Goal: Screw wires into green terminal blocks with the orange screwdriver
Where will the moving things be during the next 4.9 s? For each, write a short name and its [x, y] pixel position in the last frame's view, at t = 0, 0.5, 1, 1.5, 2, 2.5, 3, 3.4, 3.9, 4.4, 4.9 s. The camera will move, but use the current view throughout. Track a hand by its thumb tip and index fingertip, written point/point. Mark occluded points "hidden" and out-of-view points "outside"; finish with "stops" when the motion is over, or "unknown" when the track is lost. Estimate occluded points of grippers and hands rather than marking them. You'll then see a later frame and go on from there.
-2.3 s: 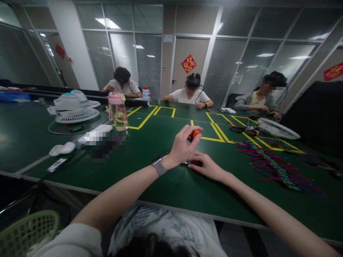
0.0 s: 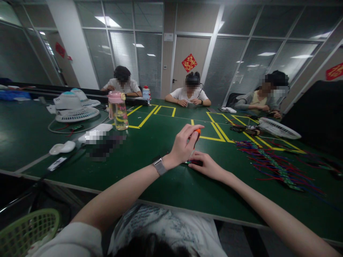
left hand: [197, 132]/[205, 129] [202, 134]/[204, 131] [196, 130]/[204, 127] [199, 133]/[201, 133] [198, 132]/[201, 130] [196, 131]/[200, 126] [193, 130]/[199, 124] [196, 132]/[201, 130] [198, 132]/[202, 126] [194, 129]/[200, 125] [192, 129]/[199, 127]

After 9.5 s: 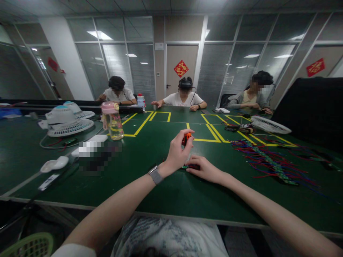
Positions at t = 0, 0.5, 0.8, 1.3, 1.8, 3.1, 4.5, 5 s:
left hand: [192, 138]/[194, 134] [186, 134]/[191, 131] [186, 134]/[190, 130] [186, 135]/[190, 130] [194, 140]/[199, 135] stops

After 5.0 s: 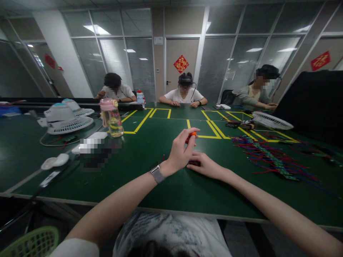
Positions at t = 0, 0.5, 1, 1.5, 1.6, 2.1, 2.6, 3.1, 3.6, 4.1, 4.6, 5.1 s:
orange and black screwdriver: [190, 145] [192, 147] [191, 146] [192, 146] [192, 146] [196, 152] [196, 153] [184, 138] [181, 137] [181, 140] [182, 140] [183, 141]
left hand: [195, 137]/[200, 132] [199, 141]/[204, 135] [198, 140]/[204, 133] [197, 139]/[203, 133] [197, 139]/[203, 133] [205, 148]/[214, 142] [204, 148]/[211, 143] [190, 133]/[193, 128] [188, 132]/[191, 127] [184, 127]/[186, 125] [184, 128]/[190, 125] [185, 128]/[191, 126]

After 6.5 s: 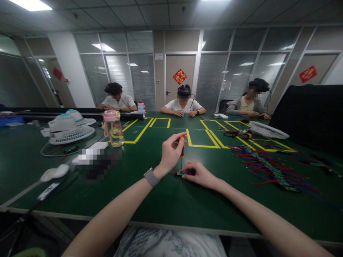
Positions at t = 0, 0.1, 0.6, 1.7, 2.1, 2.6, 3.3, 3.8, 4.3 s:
left hand: [184, 139]/[188, 134] [187, 140]/[189, 137] [189, 141]/[191, 137] [189, 142]/[191, 141] [185, 140]/[190, 136] [186, 140]/[190, 135] [189, 142]/[189, 141] [190, 143]/[190, 140] [188, 142]/[191, 138]

